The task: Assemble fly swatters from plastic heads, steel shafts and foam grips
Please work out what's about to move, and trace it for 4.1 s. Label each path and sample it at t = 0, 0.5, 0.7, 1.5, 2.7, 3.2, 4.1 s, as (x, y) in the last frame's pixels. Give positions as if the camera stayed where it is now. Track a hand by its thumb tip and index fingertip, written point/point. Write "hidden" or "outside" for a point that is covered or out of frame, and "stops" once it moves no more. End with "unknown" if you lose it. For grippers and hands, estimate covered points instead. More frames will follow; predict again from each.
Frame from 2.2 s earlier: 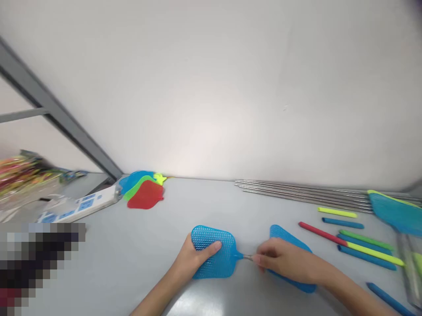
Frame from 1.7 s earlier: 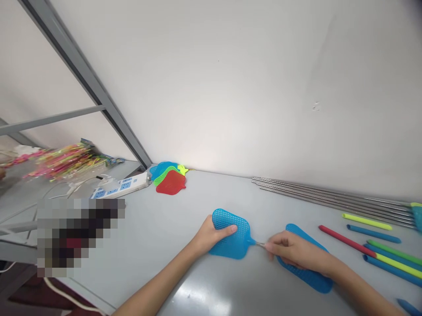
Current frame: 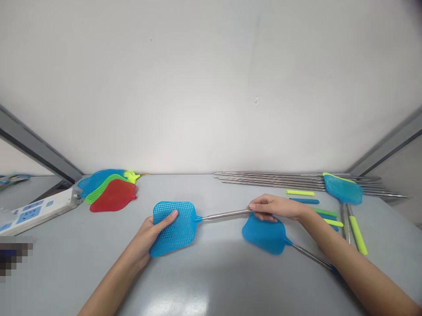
blue fly swatter head with steel shaft: (177, 227) (174, 231) (176, 232) (178, 234) (187, 234) (185, 237) (192, 238)
blue foam grip: (305, 201) (305, 201) (305, 201) (301, 201) (258, 210) (256, 211) (257, 216)
left hand: (180, 212)/(182, 214) (179, 214)/(180, 214) (182, 218)/(181, 216) (183, 217)/(182, 221) (189, 217)/(193, 221) (188, 216)/(192, 224) (189, 226)/(197, 221)
right hand: (252, 207)/(256, 220) (309, 193)/(295, 188) (318, 200)/(312, 198) (312, 201)/(310, 203) (270, 211)/(265, 205) (269, 211)/(264, 207) (271, 218)/(266, 209)

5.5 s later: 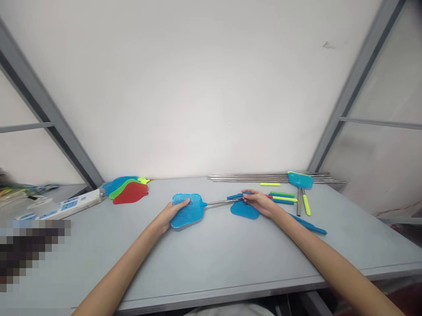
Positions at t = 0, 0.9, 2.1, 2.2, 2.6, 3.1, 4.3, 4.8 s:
blue fly swatter head with steel shaft: (189, 211) (176, 219) (167, 225) (166, 226) (163, 227) (161, 227) (161, 229) (158, 227)
blue foam grip: (238, 197) (246, 193) (230, 209) (231, 209) (240, 199) (240, 203) (240, 203) (240, 208)
left hand: (191, 200)/(193, 203) (177, 208)/(176, 203) (201, 215)/(210, 214) (201, 214)/(209, 213) (203, 213)/(205, 216) (202, 212)/(205, 215) (201, 213)/(206, 215) (204, 216)/(206, 220)
right hand: (245, 197)/(242, 192) (250, 186)/(251, 189) (235, 207)/(231, 207) (237, 205)/(232, 206) (244, 198)/(242, 197) (245, 200)/(241, 200) (243, 199)/(239, 200) (240, 206)/(238, 206)

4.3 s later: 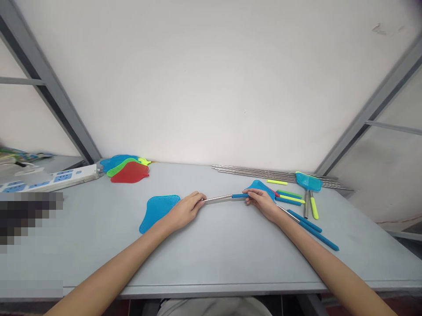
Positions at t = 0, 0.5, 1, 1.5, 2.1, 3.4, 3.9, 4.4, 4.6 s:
blue fly swatter head with steel shaft: (160, 212) (157, 210) (159, 213) (164, 218) (167, 223) (171, 220) (180, 229) (181, 225) (180, 225)
blue foam grip: (243, 196) (243, 201) (241, 204) (236, 217) (235, 222) (239, 222) (244, 218) stops
left hand: (204, 201)/(208, 203) (206, 205)/(207, 209) (210, 208)/(210, 212) (216, 219)/(211, 224) (218, 226)/(217, 228) (220, 226)/(212, 231) stops
right hand: (248, 192)/(243, 192) (244, 199)/(240, 199) (242, 201)/(242, 208) (234, 218)/(231, 226) (232, 219)/(232, 232) (239, 219)/(235, 231) (244, 216)/(243, 225) stops

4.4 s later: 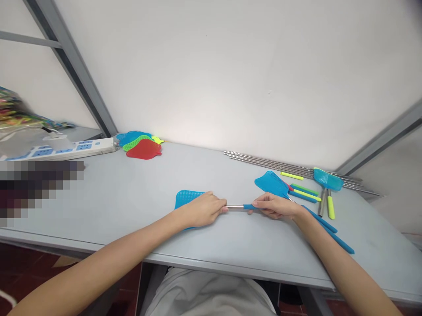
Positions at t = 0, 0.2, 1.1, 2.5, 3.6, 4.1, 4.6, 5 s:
blue fly swatter head with steel shaft: (190, 205) (189, 205) (191, 204) (195, 204) (213, 217) (258, 186) (294, 162) (280, 186)
blue foam grip: (254, 207) (254, 207) (255, 206) (257, 204) (267, 185) (310, 172) (340, 179) (334, 183)
left hand: (228, 210)/(219, 214) (229, 209)/(220, 215) (230, 209)/(220, 215) (234, 207)/(225, 213) (231, 200)/(228, 203) (226, 195)/(232, 185) (226, 196)/(230, 194) (226, 196)/(230, 196)
right hand: (255, 204)/(250, 213) (255, 203)/(249, 213) (253, 204)/(249, 212) (255, 202)/(257, 209) (270, 178)/(263, 182) (318, 165)/(311, 170) (350, 182)/(344, 180) (341, 179)/(334, 179)

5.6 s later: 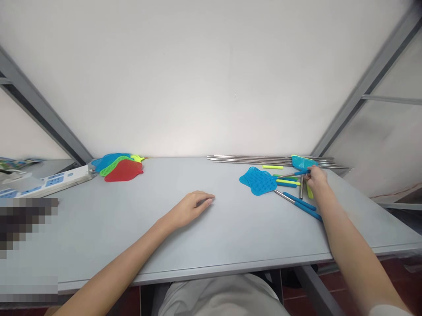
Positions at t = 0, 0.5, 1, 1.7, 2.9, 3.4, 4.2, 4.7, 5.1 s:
blue foam grip: (304, 173) (300, 175) (301, 178) (302, 183) stops
red fly swatter head: (125, 171) (125, 171) (125, 171) (125, 171) (125, 171) (125, 171) (123, 171) (130, 167) (145, 158)
left hand: (212, 201)/(218, 200) (212, 200)/(217, 200) (211, 200)/(217, 198) (166, 172)/(161, 162) (167, 176)/(163, 170) (175, 170)/(171, 164) (161, 168)/(145, 167) (164, 167)/(149, 164) (169, 164)/(157, 153)
right hand: (310, 164)/(311, 165) (308, 167)/(312, 165) (289, 162)/(290, 158) (265, 169)/(262, 168) (261, 170)/(257, 170) (261, 171)/(257, 171) stops

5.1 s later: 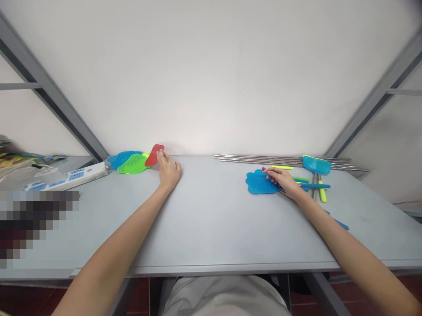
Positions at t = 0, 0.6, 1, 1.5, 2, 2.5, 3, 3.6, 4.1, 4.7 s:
red fly swatter head: (155, 156) (167, 166) (175, 167) stops
left hand: (177, 162)/(166, 151) (188, 169)/(183, 159) (192, 170)/(193, 172) stops

